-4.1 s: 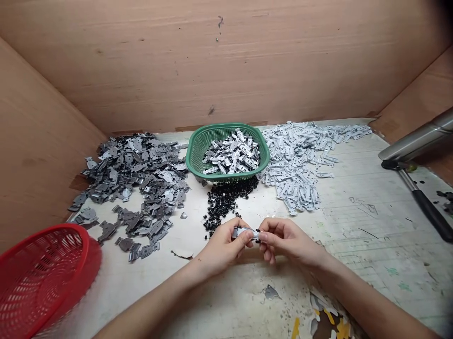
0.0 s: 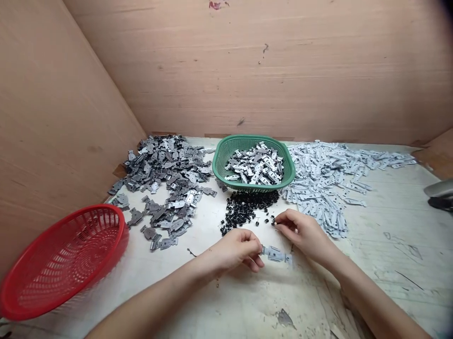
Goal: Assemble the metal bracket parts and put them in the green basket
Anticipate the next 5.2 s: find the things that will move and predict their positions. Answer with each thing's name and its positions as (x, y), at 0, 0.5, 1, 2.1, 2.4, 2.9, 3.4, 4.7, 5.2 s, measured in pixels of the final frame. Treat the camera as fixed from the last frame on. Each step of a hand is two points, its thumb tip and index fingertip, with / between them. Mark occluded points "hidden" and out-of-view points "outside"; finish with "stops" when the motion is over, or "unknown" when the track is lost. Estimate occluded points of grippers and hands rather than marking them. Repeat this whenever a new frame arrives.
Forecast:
dark gray bracket plate: (276, 254) (274, 246) (272, 245) (269, 240) (271, 242) (265, 235) stops
small black roller piece: (274, 222) (284, 219) (262, 239) (259, 238) (260, 239) (255, 234) stops
left hand: (266, 248)/(261, 252) (262, 242)/(257, 246) (263, 241)/(260, 247) (258, 237)/(255, 243) (258, 238)/(254, 243) (255, 232)/(251, 236) (254, 232)/(251, 235) (257, 227)/(252, 236) (256, 226)/(252, 235)
right hand: (280, 223)/(278, 224) (287, 220)/(286, 222) (273, 242)/(268, 245) (293, 220)/(287, 218) (279, 219)/(276, 224) (283, 240)/(282, 246) (307, 216)/(303, 218) (304, 210)/(310, 204) (317, 221)/(323, 224)

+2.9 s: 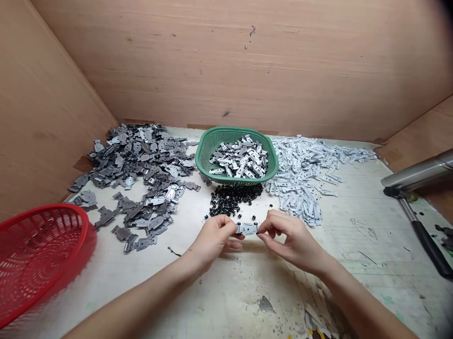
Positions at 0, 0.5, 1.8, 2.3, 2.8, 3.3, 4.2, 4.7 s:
dark gray bracket plate: (248, 229) (248, 228) (249, 228) (249, 228) (249, 227) (248, 229) (246, 226) (257, 161)
light silver bracket strip: hidden hidden hidden (295, 206) (289, 220) (249, 224) (247, 224) (257, 161)
left hand: (238, 227)/(234, 231) (238, 226)/(235, 230) (240, 222)/(235, 231) (240, 221)/(235, 230) (238, 223)/(234, 229) (238, 225)/(234, 229) (244, 224)/(236, 224) (192, 191)/(182, 187)
right hand: (265, 233)/(264, 239) (288, 209)/(284, 210) (285, 202)/(290, 196) (296, 213)/(301, 215) (293, 220)/(302, 225) (261, 221)/(265, 233) (255, 225)/(262, 231) (265, 171)/(270, 181)

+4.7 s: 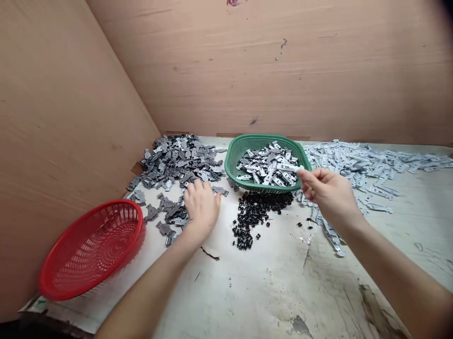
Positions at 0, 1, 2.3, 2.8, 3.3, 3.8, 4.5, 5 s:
dark gray bracket plate: hidden (274, 261) (283, 244) (260, 211) (262, 214) (265, 222) (260, 222) (274, 225)
left hand: (223, 195)/(213, 190) (269, 247)/(272, 245) (279, 242)/(273, 250) (251, 212)/(246, 218) (253, 215)/(249, 220) (258, 222)/(251, 224) (252, 214)/(247, 218) (260, 220)/(257, 223)
right hand: (300, 179)/(305, 189) (305, 225)/(300, 226) (287, 246)/(283, 250) (273, 226)/(270, 230) (284, 219)/(279, 227) (292, 215)/(285, 216) (259, 236)/(271, 237) (295, 227)/(298, 227)

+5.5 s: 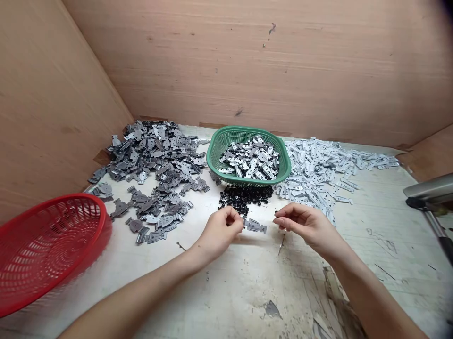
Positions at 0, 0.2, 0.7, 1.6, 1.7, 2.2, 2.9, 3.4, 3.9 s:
small black roller piece: (276, 216) (272, 217) (261, 227) (263, 227) (263, 227) (263, 227) (262, 228) hidden hidden
right hand: (278, 219)/(278, 219) (275, 221)/(277, 221) (268, 233)/(267, 238) (294, 209)/(291, 216) (296, 209)/(292, 213) (293, 206)/(294, 211) (268, 221)/(277, 233) (268, 222)/(277, 234) (266, 221)/(272, 230)

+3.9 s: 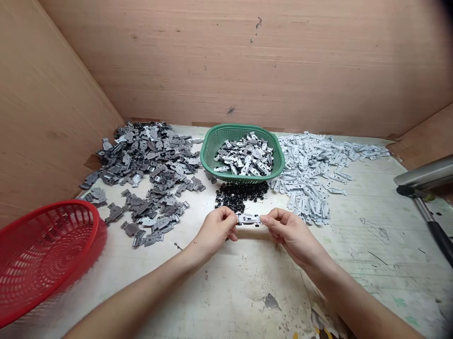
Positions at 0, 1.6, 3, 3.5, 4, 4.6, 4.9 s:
dark gray bracket plate: hidden hidden (248, 224) (251, 233) (256, 229) (257, 235) (258, 234)
left hand: (235, 219)/(234, 223) (239, 217)/(247, 216) (251, 229)/(246, 222) (244, 234)/(240, 231) (246, 232)/(245, 235) (255, 235)/(250, 243) (254, 236)/(250, 243)
right hand: (262, 217)/(268, 225) (295, 206)/(292, 207) outside (266, 158)/(262, 153) (281, 217)/(279, 223) (261, 237)/(255, 240) (262, 238)/(256, 241)

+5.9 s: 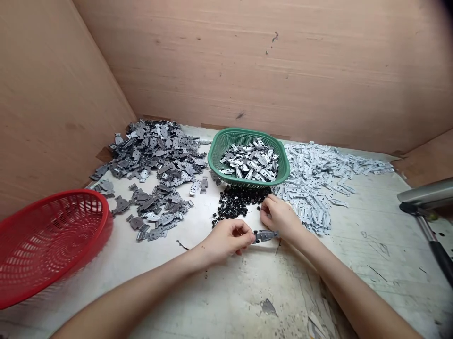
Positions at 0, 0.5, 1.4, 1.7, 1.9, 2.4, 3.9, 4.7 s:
small black roller piece: (259, 208) (267, 208) (269, 233) (269, 232) (269, 232) (271, 237) hidden hidden
light silver bracket strip: hidden hidden (293, 223) (294, 222) (291, 219) (264, 233) hidden hidden
left hand: (258, 238)/(253, 243) (255, 238)/(250, 243) (251, 233)/(246, 241) (252, 232)/(246, 239) (251, 232)/(245, 239) (252, 233)/(246, 240) (208, 191)/(204, 185) (255, 255)/(257, 252)
right hand: (263, 210)/(263, 213) (270, 213)/(268, 214) (302, 225)/(298, 223) (308, 219)/(299, 219) (303, 220)/(297, 221) (275, 230)/(285, 242) (279, 151)/(285, 166) (255, 215)/(254, 218)

